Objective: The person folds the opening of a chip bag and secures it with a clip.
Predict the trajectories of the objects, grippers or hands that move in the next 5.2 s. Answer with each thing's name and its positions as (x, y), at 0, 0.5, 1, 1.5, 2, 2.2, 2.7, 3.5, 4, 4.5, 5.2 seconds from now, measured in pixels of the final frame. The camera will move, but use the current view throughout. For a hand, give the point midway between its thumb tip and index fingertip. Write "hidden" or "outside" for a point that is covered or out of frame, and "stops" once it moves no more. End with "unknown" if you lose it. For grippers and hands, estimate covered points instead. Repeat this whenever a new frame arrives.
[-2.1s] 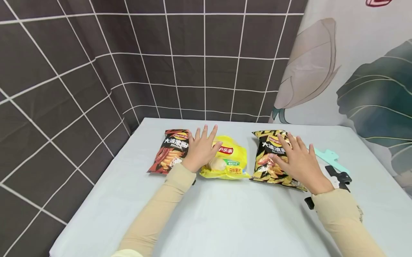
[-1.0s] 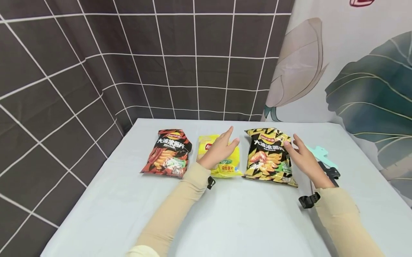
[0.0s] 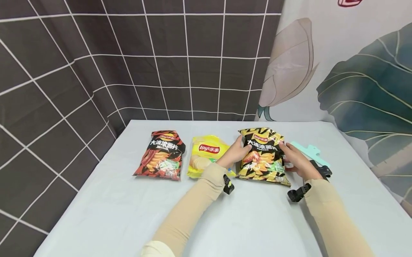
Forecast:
black and yellow striped chip bag: (262, 156) (262, 155) (262, 155) (263, 156) (264, 158) (265, 159) (260, 164) (242, 169) (238, 171) stops
left hand: (249, 139) (255, 144) (252, 144) (253, 144) (254, 144) (256, 146) (251, 151) (228, 158) (225, 161) (218, 151) (226, 130)
right hand: (289, 142) (285, 145) (286, 146) (288, 146) (290, 148) (290, 150) (285, 154) (268, 160) (264, 164) (264, 163) (266, 159)

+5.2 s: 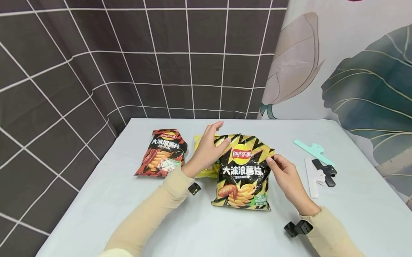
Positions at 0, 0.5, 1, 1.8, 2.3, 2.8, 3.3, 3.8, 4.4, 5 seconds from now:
left hand: (230, 130) (246, 131) (253, 140) (255, 140) (253, 143) stops
right hand: (270, 159) (272, 155) (273, 155) (273, 154) (273, 157) (273, 159) (272, 160) (271, 159) (279, 159) (303, 159)

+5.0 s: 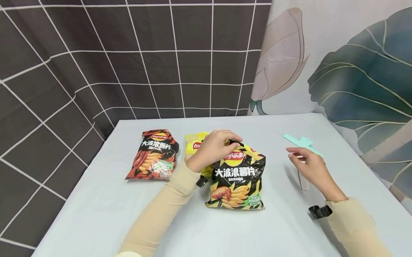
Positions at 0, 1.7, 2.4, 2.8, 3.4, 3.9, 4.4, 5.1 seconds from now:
black bag clip: hidden (314, 164) (313, 157) (298, 146) (275, 144) (263, 144) (259, 147) (258, 150)
right hand: (293, 153) (327, 162) (320, 149) (305, 138) (281, 134) (268, 134) (264, 137) (263, 140)

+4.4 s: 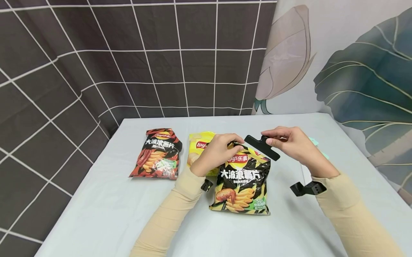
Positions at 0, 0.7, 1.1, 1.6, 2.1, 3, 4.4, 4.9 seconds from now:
black and yellow striped chip bag: (243, 176) (242, 177) (242, 176) (242, 177) (242, 177) (242, 176) (254, 168) (262, 163)
black bag clip: (262, 147) (261, 150) (259, 151) (254, 152) (253, 152) (253, 151) (271, 145) (278, 138)
left hand: (247, 146) (246, 144) (245, 143) (243, 142) (243, 142) (242, 142) (240, 140) (249, 146)
right hand: (267, 137) (266, 140) (264, 141) (260, 143) (257, 143) (259, 153) (278, 149) (286, 141)

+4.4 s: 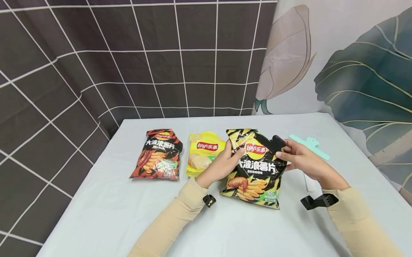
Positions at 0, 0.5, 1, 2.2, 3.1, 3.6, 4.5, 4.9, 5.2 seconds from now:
black and yellow striped chip bag: (255, 168) (263, 163) (268, 155) (266, 153) stops
black bag clip: (272, 145) (279, 138) (280, 130) (270, 132) (268, 134) stops
left hand: (241, 140) (250, 147) (256, 139) (257, 144) (243, 137) (219, 135) (195, 139) (195, 142) (195, 143)
right hand: (279, 149) (287, 141) (291, 129) (282, 138) (281, 130) (268, 123) (234, 141) (231, 148) (230, 150)

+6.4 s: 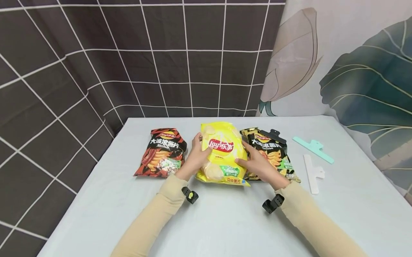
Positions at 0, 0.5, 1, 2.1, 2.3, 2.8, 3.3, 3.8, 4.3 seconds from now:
yellow Lay's chip bag: (221, 153) (230, 159) (235, 164) (238, 166) stops
left hand: (208, 140) (215, 145) (220, 151) (217, 141) (217, 135) (230, 129) (243, 130) (247, 134) (246, 135)
right hand: (242, 150) (252, 154) (259, 160) (265, 154) (266, 154) (267, 155) stops

